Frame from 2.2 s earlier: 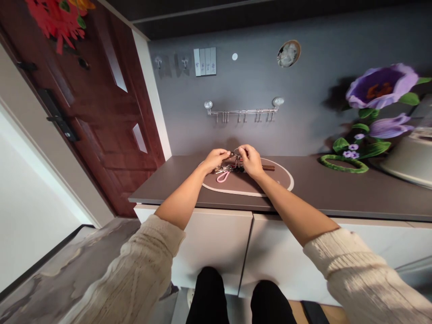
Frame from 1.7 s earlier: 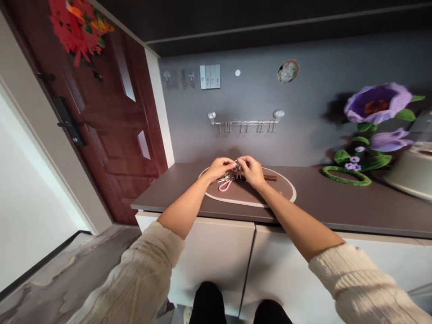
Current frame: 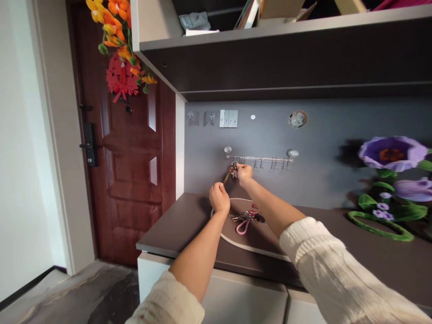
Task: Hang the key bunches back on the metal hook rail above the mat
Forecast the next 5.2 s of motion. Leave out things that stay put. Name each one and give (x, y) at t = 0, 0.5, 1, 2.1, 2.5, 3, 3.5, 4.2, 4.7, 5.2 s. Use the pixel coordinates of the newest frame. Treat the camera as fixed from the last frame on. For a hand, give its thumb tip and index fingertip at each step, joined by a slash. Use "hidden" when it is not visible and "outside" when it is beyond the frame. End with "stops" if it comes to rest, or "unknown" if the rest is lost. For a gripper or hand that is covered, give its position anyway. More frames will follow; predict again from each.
small bunch of silver keys: (238, 218) (238, 218) (238, 218) (238, 218) (244, 217) (247, 213) (250, 212) (254, 209) (249, 183) (237, 171)
left hand: (220, 185)/(224, 184) (220, 185)/(224, 185) (220, 186)/(224, 185) (243, 212)/(248, 214) (242, 209)/(245, 210) (247, 203)/(247, 202) (251, 203)/(249, 202) (242, 197)/(243, 198) (232, 194)/(235, 195) (229, 192)/(232, 193)
right hand: (236, 163)/(236, 166) (237, 166)/(236, 168) (240, 172)/(241, 172) (255, 211)/(251, 211) (253, 212)/(250, 211) (250, 210)/(247, 208) (252, 206)/(251, 206) (257, 200)/(256, 202) (251, 177)/(252, 179) (242, 166)/(242, 166)

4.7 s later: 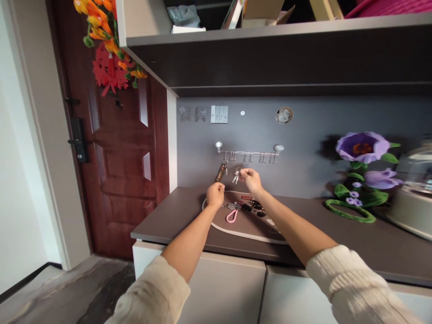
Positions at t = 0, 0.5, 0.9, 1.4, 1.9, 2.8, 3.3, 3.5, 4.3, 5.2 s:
small bunch of silver keys: (237, 176) (228, 164) stops
key ring with shiny silver keys: hidden hidden hidden hidden hidden (234, 205) (234, 205) (235, 204) (234, 195) (237, 192)
left hand: (223, 186)/(225, 187) (220, 184)/(223, 185) (219, 184)/(222, 184) (219, 183)/(221, 185) (224, 187)/(225, 188) (232, 204)/(233, 203) (231, 205)/(232, 205) (231, 203)/(232, 204) (230, 193)/(230, 199) (233, 192)/(232, 197)
right hand: (240, 170)/(241, 172) (233, 160)/(232, 160) (231, 160)/(231, 160) (233, 163)/(232, 164) (239, 169)/(238, 169) (242, 200)/(240, 200) (242, 200)/(239, 202) (242, 200)/(239, 202) (239, 202)/(238, 201) (244, 195)/(242, 195)

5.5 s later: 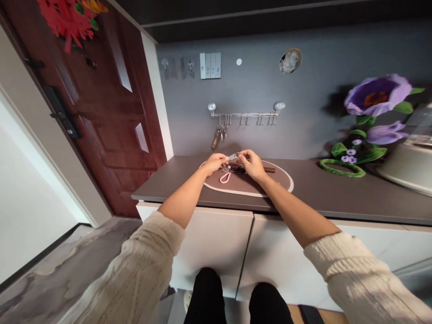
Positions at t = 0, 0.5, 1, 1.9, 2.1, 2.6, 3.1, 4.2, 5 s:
key ring with shiny silver keys: (234, 157) (235, 156) (237, 136) (229, 128) (228, 128) (229, 130) stops
left hand: (229, 158)/(229, 162) (233, 158)/(232, 163) (224, 153)/(227, 156) (219, 150)/(222, 153) (219, 150)/(222, 153) (218, 151)/(221, 154) (222, 156)/(224, 156) (227, 168)/(226, 169) (231, 159)/(230, 160)
right hand: (240, 155)/(239, 156) (240, 149)/(239, 150) (237, 132)/(235, 134) (233, 121)/(230, 122) (234, 123)/(231, 122) (234, 127)/(232, 125) (237, 138)/(236, 136) (235, 166)/(233, 167) (231, 163)/(231, 164)

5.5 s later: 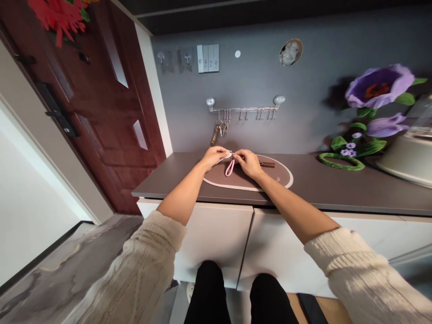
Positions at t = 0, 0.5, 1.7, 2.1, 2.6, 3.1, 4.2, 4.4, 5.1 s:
key bunch with pink loop: (230, 166) (234, 163) (236, 130) (233, 128) (235, 131) stops
left hand: (230, 153)/(229, 153) (232, 154)/(231, 155) (222, 146)/(224, 150) (221, 146)/(223, 149) (221, 145)/(223, 149) (221, 146)/(223, 150) (238, 168)/(237, 167) (239, 169)/(239, 168) (233, 159)/(234, 162)
right hand: (235, 155)/(233, 157) (239, 149)/(238, 151) (237, 116)/(236, 119) (235, 116)/(233, 119) (237, 120)/(235, 122) (239, 123)/(236, 124) (248, 156)/(245, 154) (247, 158)/(243, 158) (242, 163)/(239, 161)

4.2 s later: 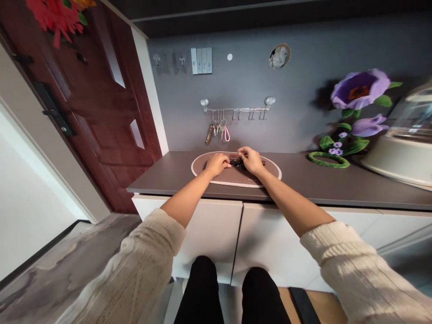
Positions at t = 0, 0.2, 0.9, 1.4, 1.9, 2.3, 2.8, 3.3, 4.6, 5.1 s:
black-headed key bunch: (236, 163) (236, 163) (230, 161) (229, 160) (231, 158) (233, 155) (237, 132) (235, 125) stops
left hand: (231, 166)/(230, 165) (231, 167)/(231, 166) (225, 157)/(227, 160) (226, 154)/(228, 157) (227, 153)/(228, 156) (226, 152)/(227, 155) (224, 151)/(226, 155) (226, 152)/(227, 155) (228, 154)/(229, 157) (232, 162)/(234, 162)
right hand: (240, 154)/(237, 153) (239, 156)/(235, 156) (234, 160)/(231, 159) (232, 157)/(231, 158) (234, 154)/(233, 157) (237, 149)/(236, 152) (240, 128)/(240, 130) (237, 120)/(236, 121) (241, 127)/(240, 129) (246, 146)/(244, 147)

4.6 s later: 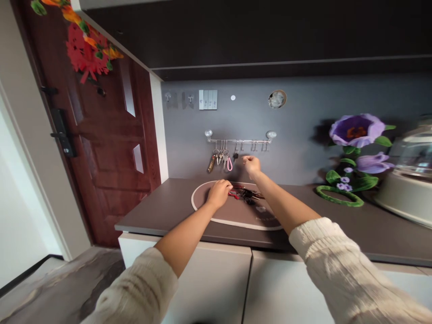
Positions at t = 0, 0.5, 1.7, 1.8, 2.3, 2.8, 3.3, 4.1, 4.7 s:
key bunch with red strap: (234, 194) (234, 194) (234, 194) (234, 194) (234, 193) (233, 191) (234, 188) (240, 188) (244, 163)
left hand: (230, 186)/(232, 189) (235, 195)/(237, 195) (234, 196)/(234, 199) (233, 194)/(234, 198) (230, 190)/(233, 193) (232, 185)/(234, 186) stops
right hand: (243, 158)/(242, 159) (250, 178)/(247, 179) (248, 189)/(244, 189) (248, 189)/(243, 190) (245, 191)/(241, 192) (237, 193)/(237, 193) (237, 192)/(236, 193) (242, 179)/(241, 180) (243, 154)/(244, 155)

